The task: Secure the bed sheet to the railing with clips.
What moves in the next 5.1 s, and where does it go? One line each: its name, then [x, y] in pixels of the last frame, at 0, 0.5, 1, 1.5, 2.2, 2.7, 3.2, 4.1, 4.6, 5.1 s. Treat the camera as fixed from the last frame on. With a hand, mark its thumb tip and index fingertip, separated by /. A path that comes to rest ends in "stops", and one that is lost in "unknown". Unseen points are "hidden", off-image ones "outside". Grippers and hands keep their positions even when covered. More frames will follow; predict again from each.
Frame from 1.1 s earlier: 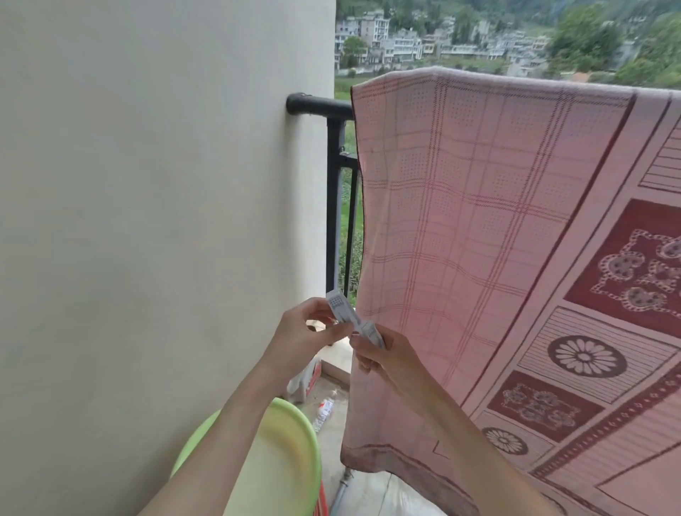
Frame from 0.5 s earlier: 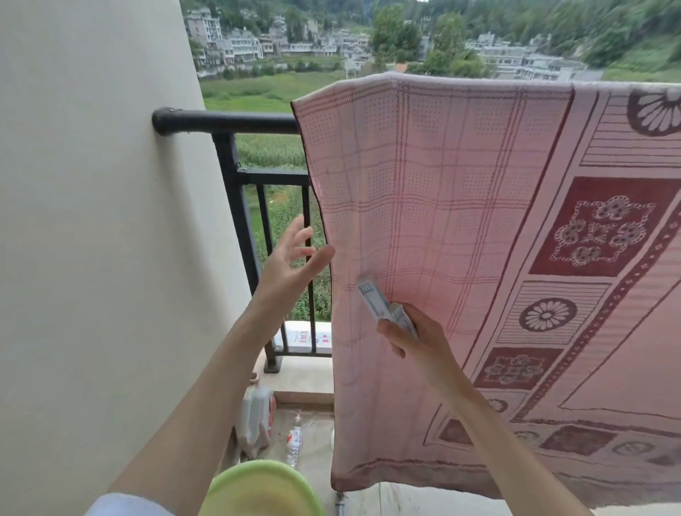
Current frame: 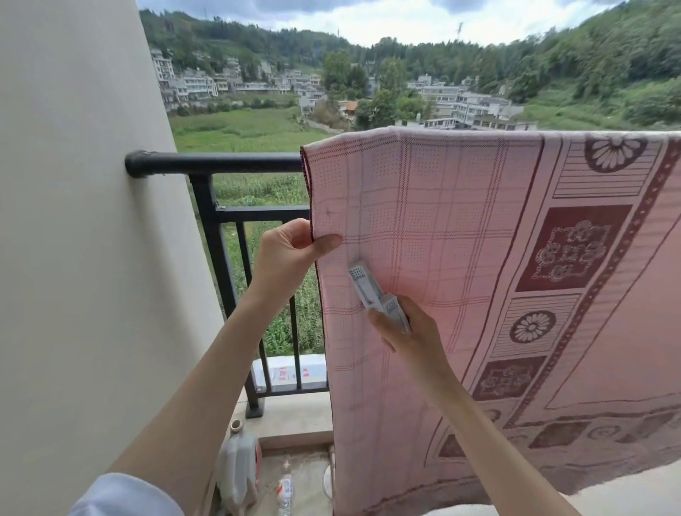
gray plastic clip: [367, 288] [311, 294] [311, 275] [325, 255] [331, 248] [331, 248] [331, 248] [331, 248] hidden hidden
gray plastic clip: [395, 314] [324, 329] [314, 311] [296, 308] [369, 387] [366, 389] [368, 390] [359, 416] [346, 450] [325, 451]
pink patterned bed sheet: [495, 309] [475, 302] [469, 300] [471, 300] [467, 287] [466, 294] [466, 295] [444, 319] [442, 330] [436, 344]
left hand: [343, 242]/[340, 227] [330, 230]/[320, 229] [331, 229]/[318, 230] [332, 228]/[320, 233] [345, 357]/[342, 360] [341, 365]/[344, 356] [345, 366]/[326, 368] [336, 394]/[339, 388] [339, 400]/[326, 403] [335, 400]/[333, 401]
right hand: [369, 310]/[368, 307] [297, 320]/[296, 318] [293, 295]/[287, 292] [298, 274]/[289, 264] [351, 385]/[361, 375] [345, 385]/[358, 377] [351, 384]/[361, 393] [341, 406]/[356, 410] [339, 455]/[339, 451] [314, 461]/[316, 461]

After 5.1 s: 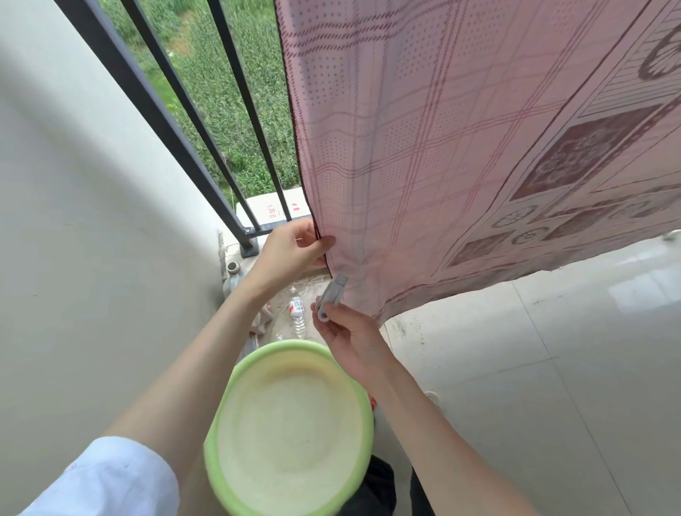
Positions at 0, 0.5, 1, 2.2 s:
gray plastic clip: [332, 297] [319, 288] [321, 278] [330, 270]
pink patterned bed sheet: [479, 138] [482, 141] [469, 148] [465, 144]
right hand: [320, 309]/[321, 310] [312, 300]/[301, 304] [315, 291]/[303, 292] [319, 283]/[315, 275]

